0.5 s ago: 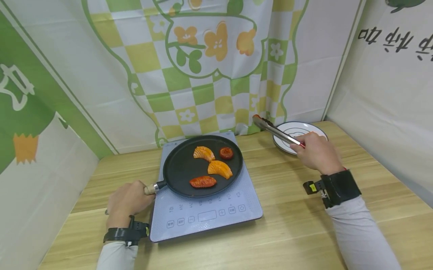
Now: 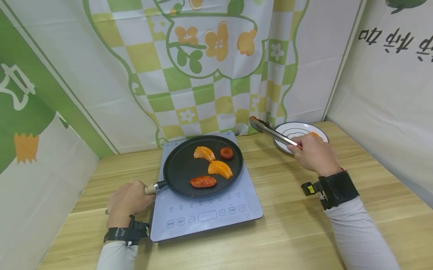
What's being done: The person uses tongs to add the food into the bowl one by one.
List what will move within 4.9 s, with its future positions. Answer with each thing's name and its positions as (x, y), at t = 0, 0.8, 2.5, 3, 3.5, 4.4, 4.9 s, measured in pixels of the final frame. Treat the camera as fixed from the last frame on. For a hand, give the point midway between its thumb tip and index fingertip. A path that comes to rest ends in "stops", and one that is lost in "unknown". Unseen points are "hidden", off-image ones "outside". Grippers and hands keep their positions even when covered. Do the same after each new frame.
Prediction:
metal tongs with red handles: (283, 139) (277, 140) (261, 146) (257, 144) (249, 142) (238, 143) (238, 144)
reddish-brown chicken wing: (255, 120) (247, 122) (228, 129) (223, 129) (215, 130) (210, 135) (211, 137)
right hand: (280, 144) (275, 149) (260, 154) (260, 155) (251, 152) (240, 149) (239, 149)

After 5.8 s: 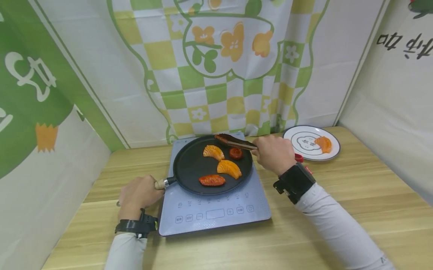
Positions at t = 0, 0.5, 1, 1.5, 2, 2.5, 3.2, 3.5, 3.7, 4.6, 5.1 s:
metal tongs with red handles: (248, 146) (247, 147) (254, 148) (261, 153) (272, 153) (284, 152) (297, 150) (301, 150) (302, 150) (309, 149) (313, 150)
right hand: (247, 151) (247, 153) (254, 157) (257, 159) (265, 158) (279, 159) (292, 155) (295, 155) (296, 154) (304, 154) (307, 155)

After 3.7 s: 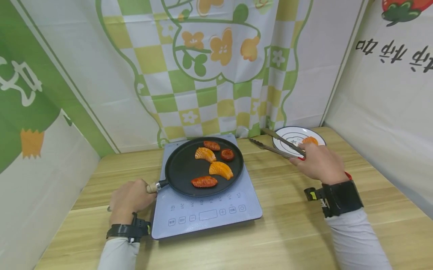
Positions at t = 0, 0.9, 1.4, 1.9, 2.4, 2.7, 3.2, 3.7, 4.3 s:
metal tongs with red handles: (290, 149) (297, 149) (301, 150) (304, 150) (307, 150) (308, 150) (311, 149) (315, 149) (321, 149)
right hand: (285, 154) (292, 153) (295, 154) (298, 154) (301, 154) (303, 154) (306, 158) (309, 158) (315, 159)

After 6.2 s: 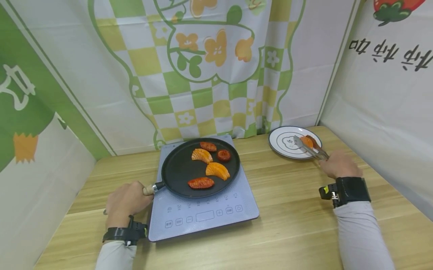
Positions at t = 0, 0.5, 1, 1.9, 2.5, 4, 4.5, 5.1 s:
metal tongs with red handles: (319, 152) (317, 152) (316, 153) (308, 153) (306, 151) (304, 148) (301, 148) (300, 147)
orange salmon slice: (306, 141) (303, 141) (300, 141) (291, 139) (289, 137) (287, 133) (284, 132) (281, 131)
right hand: (315, 165) (313, 165) (310, 163) (302, 162) (299, 159) (296, 155) (295, 153) (293, 152)

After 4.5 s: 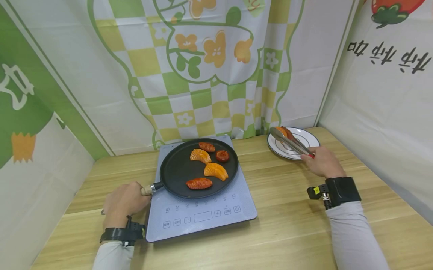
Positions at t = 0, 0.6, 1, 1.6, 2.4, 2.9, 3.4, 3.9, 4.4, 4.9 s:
metal tongs with red handles: (300, 149) (298, 148) (297, 147) (294, 147) (286, 146) (283, 146) (279, 146) (275, 147) (271, 148) (266, 151)
orange salmon slice: (282, 133) (279, 132) (277, 131) (273, 130) (265, 129) (260, 129) (255, 130) (249, 131) (245, 132) (238, 136)
right hand: (293, 154) (291, 153) (289, 154) (287, 152) (280, 152) (277, 154) (273, 153) (270, 156) (266, 156) (261, 157)

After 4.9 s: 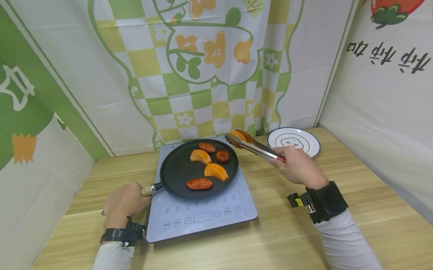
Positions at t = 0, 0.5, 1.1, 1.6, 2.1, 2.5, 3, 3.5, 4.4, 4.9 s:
metal tongs with red handles: (266, 151) (263, 153) (259, 155) (256, 157) (253, 158) (251, 159) (247, 162) (241, 165) (233, 168) (226, 171)
orange salmon slice: (237, 137) (234, 138) (229, 140) (225, 142) (220, 144) (217, 145) (214, 148) (208, 151) (199, 156) (193, 159)
right hand: (261, 157) (259, 161) (255, 160) (253, 165) (250, 167) (247, 167) (243, 168) (239, 173) (230, 176) (225, 173)

